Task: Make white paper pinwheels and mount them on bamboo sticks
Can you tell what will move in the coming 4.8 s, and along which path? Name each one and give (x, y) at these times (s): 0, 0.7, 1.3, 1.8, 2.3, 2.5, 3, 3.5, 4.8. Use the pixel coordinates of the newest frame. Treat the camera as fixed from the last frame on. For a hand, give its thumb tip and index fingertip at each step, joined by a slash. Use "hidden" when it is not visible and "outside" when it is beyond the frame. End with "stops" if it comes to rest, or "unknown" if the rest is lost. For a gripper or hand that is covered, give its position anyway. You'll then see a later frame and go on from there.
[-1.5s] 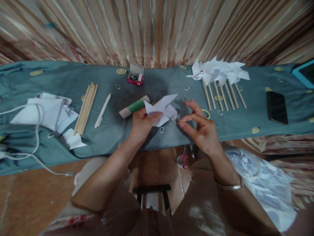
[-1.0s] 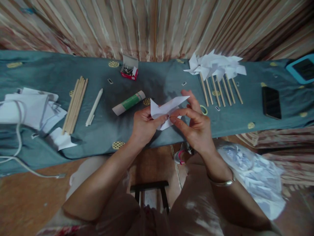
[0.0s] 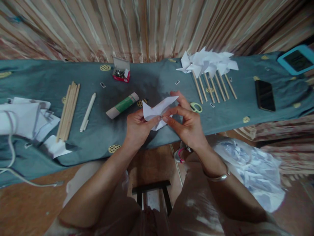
white paper pinwheel: (160, 114) (160, 115) (161, 114) (158, 114) (160, 116) (160, 115) (159, 117) (159, 117) (151, 113)
left hand: (162, 118)/(158, 114) (162, 117)/(158, 115) (164, 118)/(159, 113) (163, 116)/(156, 113) (164, 118)/(158, 115) (164, 118)/(158, 114) (162, 118)/(157, 115) (162, 119)/(157, 116) (148, 107)/(148, 109)
right hand: (163, 118)/(164, 118) (162, 118)/(163, 118) (162, 117)/(163, 118) (161, 116)/(167, 101) (162, 117)/(163, 114) (161, 116)/(163, 115) (161, 118)/(162, 116) (160, 118)/(159, 115) (152, 112)/(152, 112)

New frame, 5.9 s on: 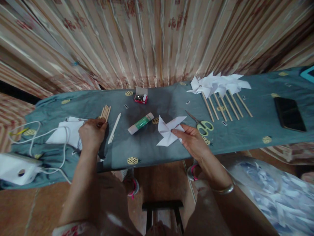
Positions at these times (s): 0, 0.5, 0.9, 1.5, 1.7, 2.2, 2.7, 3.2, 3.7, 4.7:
white paper pinwheel: (170, 131) (168, 132) (170, 131) (174, 149) (167, 158) (163, 158) (163, 155) (162, 153) (162, 155) (165, 150)
bamboo stick: hidden (104, 123) (105, 111) (161, 159) (161, 168) (160, 167) (161, 170) stops
left hand: (107, 123)/(106, 122) (108, 123)/(106, 122) (105, 119)/(104, 116) (164, 162)/(162, 164) (162, 166)/(163, 169) (161, 165)/(163, 167) (162, 164)/(164, 173) (160, 167)/(163, 175) (160, 168)/(163, 175) (162, 167)/(165, 168)
right hand: (172, 131)/(170, 127) (170, 131)/(168, 129) (172, 131)/(171, 128) (177, 150)/(175, 146) (169, 159)/(168, 158) (169, 159)/(165, 157) (170, 157)/(165, 152) (169, 154)/(164, 151) (170, 155)/(165, 152) (166, 151)/(166, 151)

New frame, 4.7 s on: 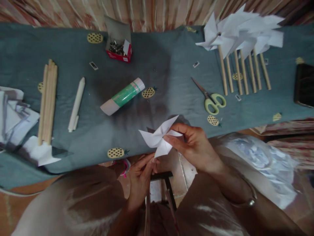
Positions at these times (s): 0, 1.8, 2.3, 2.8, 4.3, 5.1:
white paper pinwheel: (161, 136) (161, 131) (161, 131) (161, 131) (191, 59) (189, 57)
bamboo stick: (154, 161) (155, 170) (155, 174) (156, 173) (171, 111) (171, 109)
left hand: (156, 157)/(160, 156) (163, 164)/(160, 160) (165, 169)/(161, 161) (164, 167)/(161, 160) (185, 102)/(176, 105) (182, 109)/(170, 110)
right hand: (163, 138)/(162, 138) (152, 133)/(158, 122) unknown

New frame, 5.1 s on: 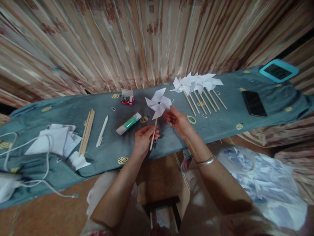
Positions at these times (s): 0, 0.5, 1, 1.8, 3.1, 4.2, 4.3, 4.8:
right hand: (168, 105)/(166, 113) (168, 105)/(172, 109) (164, 108)/(169, 114) (158, 111)/(165, 118) (169, 108)/(172, 109) (159, 114)/(163, 118) (158, 114)/(163, 119) (156, 114)/(162, 120)

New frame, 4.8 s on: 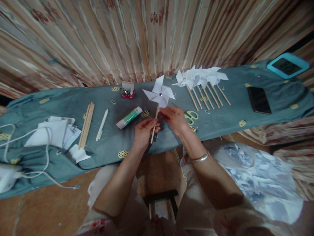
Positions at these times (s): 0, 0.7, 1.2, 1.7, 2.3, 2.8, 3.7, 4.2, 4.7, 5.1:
right hand: (158, 107)/(164, 114) (166, 104)/(167, 109) (177, 98)/(179, 100) (173, 101)/(175, 105) (169, 102)/(172, 108) (167, 105)/(170, 110) (162, 107)/(165, 112) (159, 108)/(164, 113) (167, 103)/(169, 114) (180, 98)/(181, 101)

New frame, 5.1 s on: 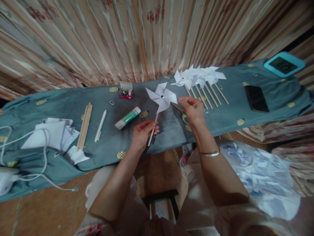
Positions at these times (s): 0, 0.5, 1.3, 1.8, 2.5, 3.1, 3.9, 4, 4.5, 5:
white paper pinwheel: (162, 96) (161, 97) (158, 95) (157, 95) (158, 95) (158, 95) (158, 95) (158, 94) (168, 89) (181, 72)
bamboo stick: (156, 121) (155, 121) (154, 120) (154, 120) (155, 120) (155, 120) (155, 121) (155, 121) (167, 116) (188, 93)
metal thumbtack: (162, 96) (161, 96) (158, 95) (157, 95) (158, 95) (158, 95) (158, 94) (158, 94) (168, 89) (181, 71)
right hand: (178, 98)/(179, 101) (173, 100)/(176, 104) (167, 105)/(169, 109) (163, 107)/(167, 112) (159, 109)/(163, 114) (157, 110)/(164, 115) (152, 115)/(157, 119) (152, 115)/(156, 120) (161, 114)/(166, 116) (186, 89)/(188, 90)

